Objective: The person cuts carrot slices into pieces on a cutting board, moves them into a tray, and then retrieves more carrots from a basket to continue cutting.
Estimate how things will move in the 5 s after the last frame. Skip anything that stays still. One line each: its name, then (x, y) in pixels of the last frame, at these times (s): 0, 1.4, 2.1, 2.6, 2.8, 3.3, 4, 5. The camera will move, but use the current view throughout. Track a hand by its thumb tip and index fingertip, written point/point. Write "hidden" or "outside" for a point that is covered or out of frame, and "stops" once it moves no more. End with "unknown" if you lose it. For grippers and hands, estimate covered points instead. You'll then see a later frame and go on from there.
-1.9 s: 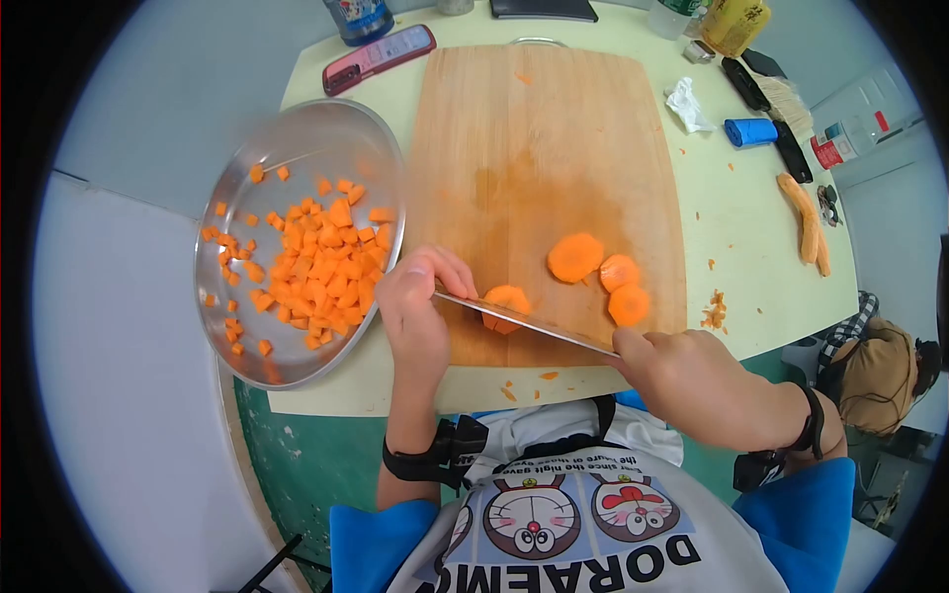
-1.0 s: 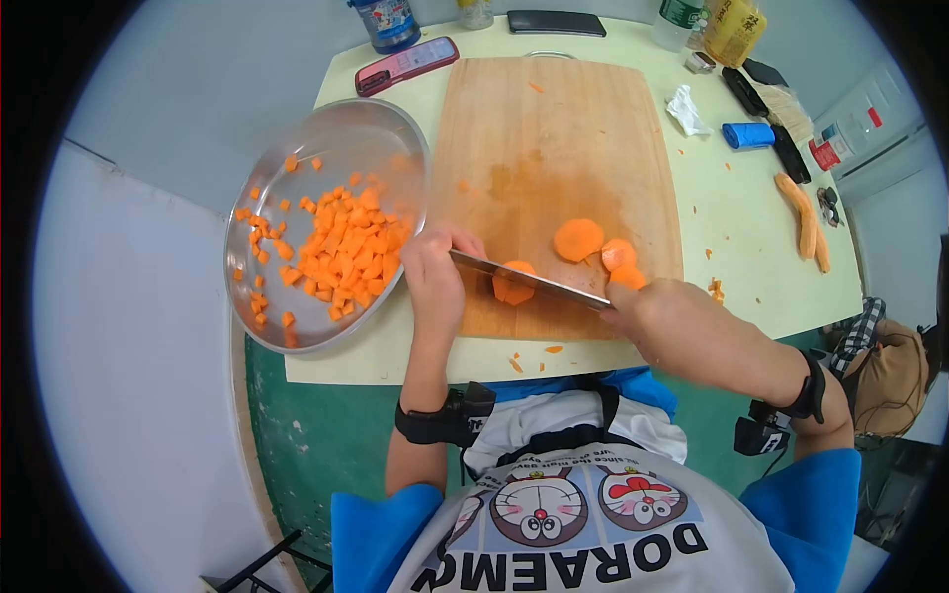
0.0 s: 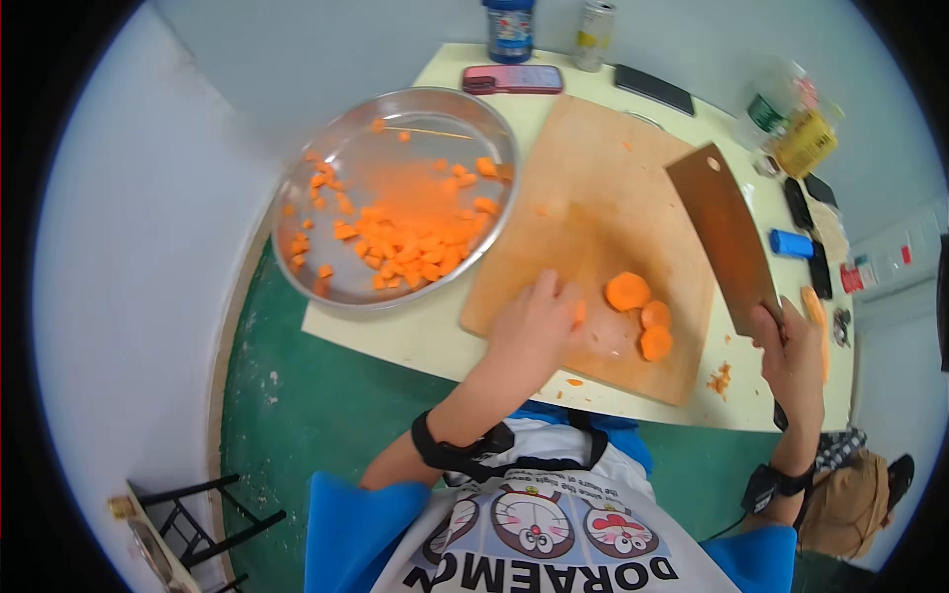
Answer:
steel cleaver: (727, 240) (715, 253) (708, 256) (721, 269) (646, 326) (610, 316) (598, 321) (597, 315)
thick carrot slice: (626, 291) (632, 292) (582, 308) (581, 319) stops
left hand: (578, 330)/(570, 297) (633, 311)/(644, 270) (594, 332)/(584, 289) (593, 323)/(570, 296) (537, 230)/(539, 217) (580, 246)/(581, 268) (564, 257)/(559, 285) (570, 246)/(557, 280)
right hand: (759, 311)/(762, 314) (741, 316)/(745, 325) (737, 318)/(747, 330) (753, 353)/(763, 354) (711, 395)/(724, 388) (659, 384)/(679, 385) (672, 394)/(675, 380) (668, 395)/(671, 382)

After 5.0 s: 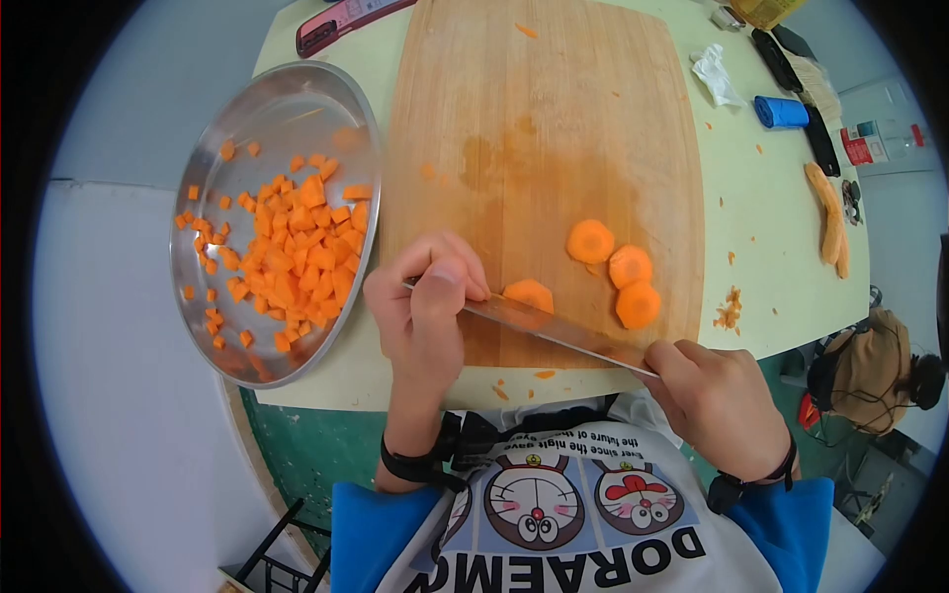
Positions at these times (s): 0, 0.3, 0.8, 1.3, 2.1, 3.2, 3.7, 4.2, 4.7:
steel cleaver: (537, 326) (539, 326) (541, 319) (603, 276) (536, 329) (505, 367) (504, 363) (549, 330) (684, 258)
thick carrot slice: (526, 302) (526, 302) (526, 302) (526, 302) (461, 322) (461, 320) stops
left hand: (449, 260)/(460, 299) (448, 264)/(459, 299) (439, 261)/(455, 288) (479, 337)/(437, 288) (462, 354)/(430, 333) (401, 320)/(422, 330) (388, 315)/(414, 327) (308, 350)/(327, 300) (476, 330)/(454, 291)
right hand: (665, 385)/(666, 374) (668, 388)/(662, 368) (670, 368)/(666, 351) (699, 389)/(723, 384) (633, 403)/(656, 402) (620, 413)/(641, 407) (642, 419)/(636, 403) (651, 421)/(672, 417) (734, 369)/(744, 367)

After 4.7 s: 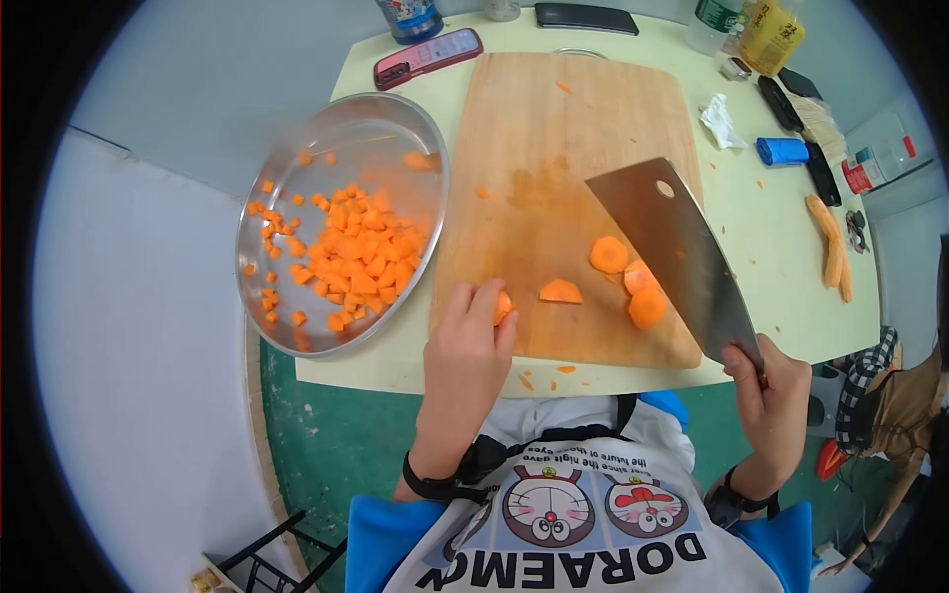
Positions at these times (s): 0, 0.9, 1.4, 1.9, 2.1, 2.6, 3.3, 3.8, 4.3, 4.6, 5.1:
steel cleaver: (679, 259) (696, 269) (590, 320) (574, 314) (574, 314) (562, 307) (579, 311) (698, 255) (725, 252) (731, 254) (734, 265)
thick carrot slice: (501, 307) (554, 303) (551, 304) (551, 304) (551, 304) (551, 304) (551, 304) hidden hidden hidden hidden
left hand: (512, 319)/(498, 284) (553, 319)/(540, 287) (486, 236)/(515, 202) (520, 237)/(546, 237) (521, 237)/(546, 236) (503, 240)/(535, 232) (487, 236)/(512, 225) (571, 315)/(565, 280) (387, 262)/(370, 237) (366, 267)/(341, 236) (548, 267)/(543, 227)
right hand: (726, 350)/(736, 352) (738, 359)/(745, 361) (658, 377)/(683, 383) (649, 376)/(677, 381) (647, 376)/(674, 381) (647, 374)/(670, 373) (654, 367)/(675, 365) (742, 347)/(748, 349) (758, 338)/(759, 353) (761, 338)/(764, 355) (765, 349)/(766, 352)

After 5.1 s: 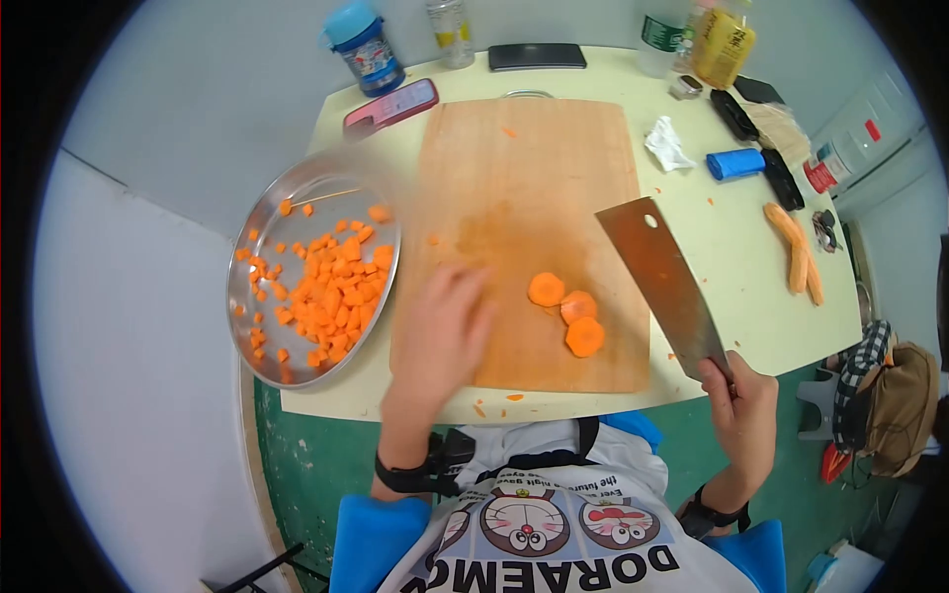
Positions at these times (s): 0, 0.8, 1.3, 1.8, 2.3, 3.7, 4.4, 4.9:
steel cleaver: (667, 286) (539, 338) (499, 350) (496, 349) (500, 342) (553, 312) (509, 356) (471, 365)
left hand: (480, 305)/(474, 270) (392, 291)/(405, 274) (444, 288)/(463, 284) (434, 284)/(457, 285) (435, 282)/(458, 279) (446, 332)/(434, 312) (417, 353)/(404, 340) (400, 304)/(431, 295)
right hand: (705, 365)/(710, 368) (613, 399)/(629, 400) (578, 396)/(602, 398) (585, 397)/(601, 392) (597, 397)/(603, 390) (627, 386)/(654, 393) (583, 402)/(615, 406) (559, 404)/(590, 407)

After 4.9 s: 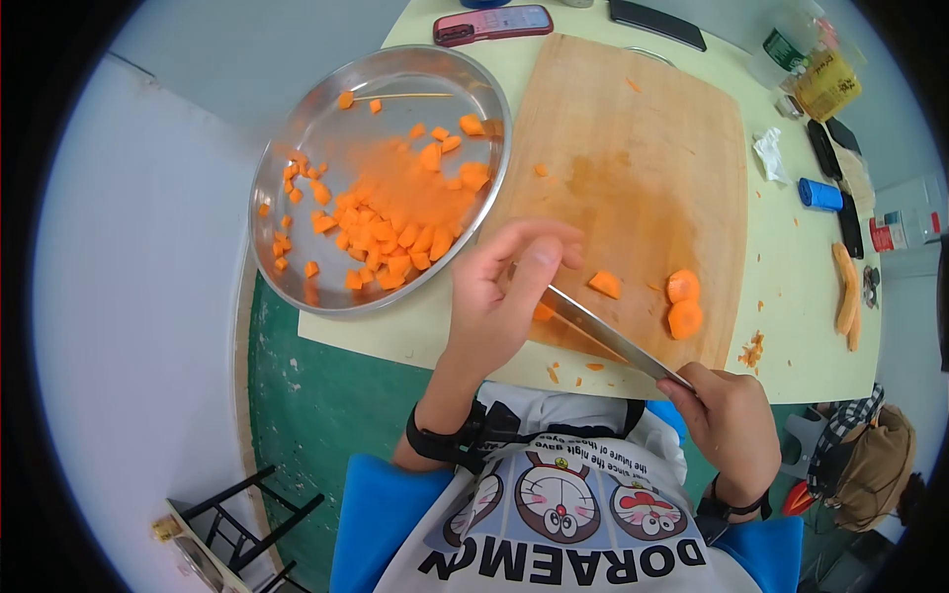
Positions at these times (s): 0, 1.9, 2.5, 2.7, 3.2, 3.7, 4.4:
steel cleaver: (596, 329) (737, 374) (701, 284) (712, 275) (710, 282) (641, 313) (633, 309)
thick carrot slice: (543, 310) (543, 310) (558, 286) (627, 290) (615, 288) (592, 294) (592, 294)
left hand: (544, 237)/(571, 235) (574, 310)/(542, 271) (549, 282)/(544, 259) (443, 217)/(427, 191) (602, 300)/(597, 265) (526, 223)/(539, 183) (574, 217)/(599, 208)
right hand: (665, 388)/(692, 397) (741, 413)/(732, 401) (745, 372)/(759, 384) (754, 362)/(763, 378) (750, 367)/(761, 383) (702, 378)/(727, 391) (686, 370)/(712, 386)

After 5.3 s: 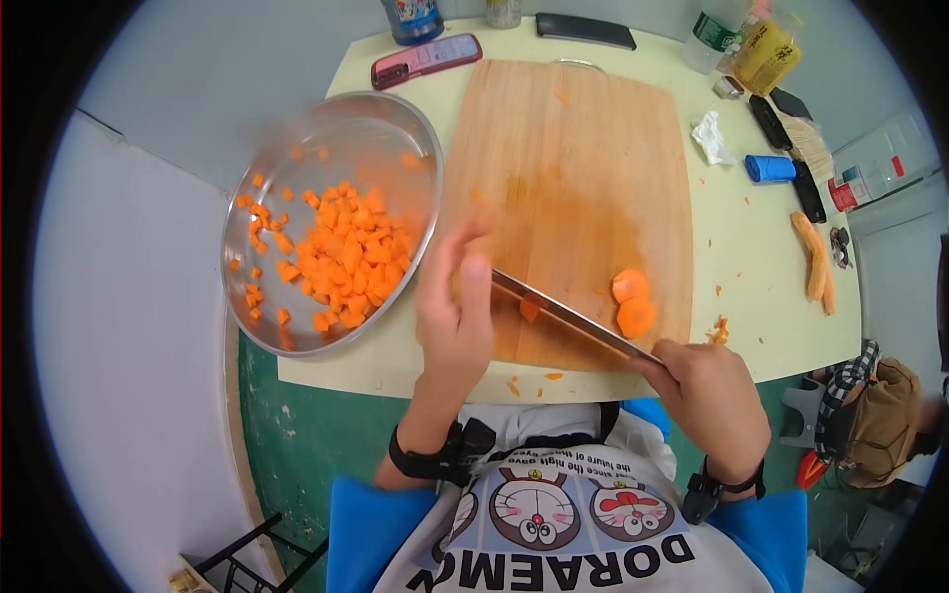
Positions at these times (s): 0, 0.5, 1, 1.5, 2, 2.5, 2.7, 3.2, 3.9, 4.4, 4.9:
steel cleaver: (566, 316) (644, 280) (704, 271) (727, 281) (609, 304) (576, 321) (580, 320) (565, 327) (563, 326) (559, 320) (561, 313)
thick carrot slice: (636, 317) (636, 317) (636, 317) (620, 312) (540, 310) stops
left hand: (470, 251)/(486, 220) (547, 307)/(538, 284) (393, 235)/(368, 217) (622, 325)/(621, 287) (469, 265)/(465, 241) (514, 251)/(534, 252) (511, 248)/(538, 255) (493, 258)/(526, 263) (492, 267)/(505, 296) (488, 256)/(498, 296) (484, 253)/(500, 287)
right hand: (641, 369)/(672, 378) (710, 360)/(723, 367) (744, 352)/(752, 362) (755, 361)/(761, 369) (677, 368)/(696, 371) (646, 367)/(671, 368) (647, 365)/(672, 369) (645, 371)/(669, 370) (647, 388)/(660, 373) (653, 384)/(660, 362) (637, 357)/(663, 354)

